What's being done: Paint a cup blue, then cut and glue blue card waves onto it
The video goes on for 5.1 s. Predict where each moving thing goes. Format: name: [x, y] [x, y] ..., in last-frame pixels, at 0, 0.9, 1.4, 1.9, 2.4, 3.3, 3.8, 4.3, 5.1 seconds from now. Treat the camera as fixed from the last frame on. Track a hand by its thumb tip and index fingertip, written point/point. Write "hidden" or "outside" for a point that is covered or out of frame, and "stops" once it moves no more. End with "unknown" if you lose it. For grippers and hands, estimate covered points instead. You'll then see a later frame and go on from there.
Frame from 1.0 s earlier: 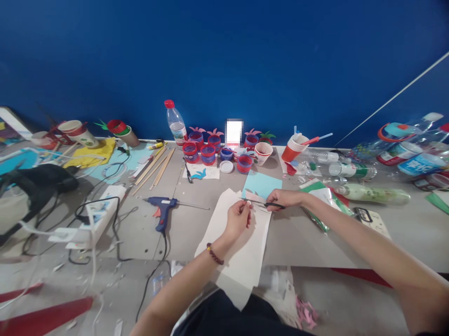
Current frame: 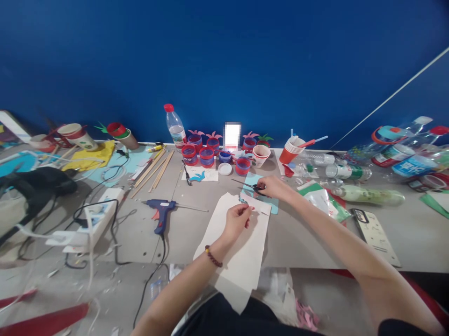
black-handled scissors: [259, 193] [245, 185] [244, 180] stops
large white paper sheet: [236, 247] [236, 247] [236, 247] [285, 179] [354, 84] [306, 127] [300, 131] [292, 135] [292, 135]
small white paper cutout: [250, 208] [251, 208] [246, 207] [212, 200] [212, 203] [217, 201] [218, 202] [231, 194] [235, 185]
left hand: [255, 206]/[255, 211] [255, 206]/[255, 213] [250, 205]/[251, 213] [212, 202]/[216, 206] [214, 202]/[214, 211] [220, 199]/[219, 208] [221, 200]/[220, 209] [234, 193]/[232, 203] [237, 185]/[238, 190]

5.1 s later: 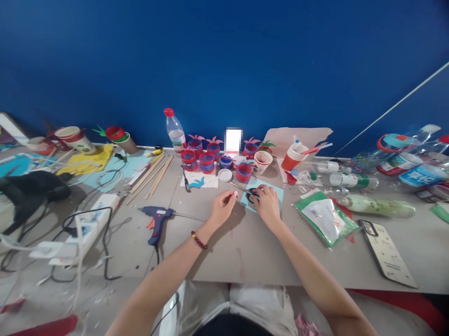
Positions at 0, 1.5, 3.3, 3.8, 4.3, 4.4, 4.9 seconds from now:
black-handled scissors: [246, 191] [253, 195] hidden hidden hidden [238, 203] [239, 202]

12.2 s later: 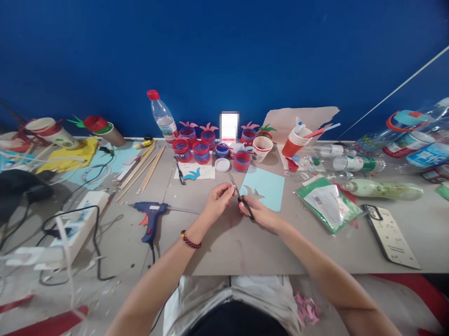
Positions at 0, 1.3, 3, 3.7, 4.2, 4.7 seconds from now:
black-handled scissors: [239, 196] [240, 196] [240, 194] [255, 188] stops
small white paper cutout: [234, 187] [234, 188] [235, 189] [241, 197] [240, 197] [241, 193]
left hand: [237, 186]/[232, 197] [236, 187]/[231, 198] [239, 189]/[232, 201] [244, 199]/[240, 209] [242, 198]/[236, 207] [242, 194]/[241, 203]
right hand: [235, 203]/[242, 210] [236, 203]/[244, 210] [238, 199]/[241, 207] [242, 196]/[244, 197] [241, 199]/[245, 200] [242, 195]/[244, 195]

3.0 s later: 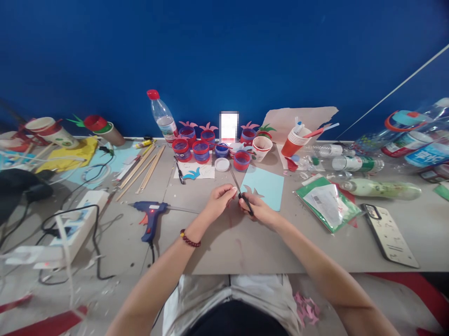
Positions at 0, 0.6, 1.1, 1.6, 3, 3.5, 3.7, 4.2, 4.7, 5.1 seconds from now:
black-handled scissors: [240, 193] [254, 188] [254, 188] [255, 187] hidden hidden [240, 198] stops
small white paper cutout: [234, 189] [240, 196] [240, 196] [241, 192] [235, 189] stops
left hand: [239, 188]/[232, 200] [243, 199]/[240, 208] [241, 198]/[236, 206] [242, 193]/[240, 202] [238, 189]/[233, 198] stops
right hand: [238, 198]/[240, 206] [242, 195]/[243, 196] [240, 199]/[244, 199] [241, 194]/[244, 195] unknown

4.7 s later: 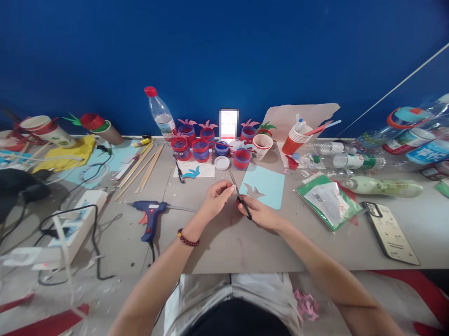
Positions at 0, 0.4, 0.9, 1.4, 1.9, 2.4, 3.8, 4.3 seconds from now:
black-handled scissors: [239, 195] [239, 195] [239, 195] [241, 195] [240, 195] [240, 196] [254, 184] [257, 184]
small white paper cutout: [234, 187] [235, 188] [235, 188] [236, 188] [233, 186] [232, 186] [240, 194] [242, 196]
left hand: [237, 187]/[231, 194] [237, 188]/[232, 197] [236, 188]/[230, 196] [237, 189]/[232, 197] [234, 186]/[230, 194] [232, 186]/[230, 194] [242, 193]/[234, 201] [245, 196]/[237, 204]
right hand: [234, 204]/[240, 210] [242, 202]/[241, 212] [241, 204]/[241, 211] [247, 202]/[243, 214] [243, 204]/[244, 213] [242, 205]/[244, 212] [242, 196]/[242, 195] [243, 194]/[246, 195]

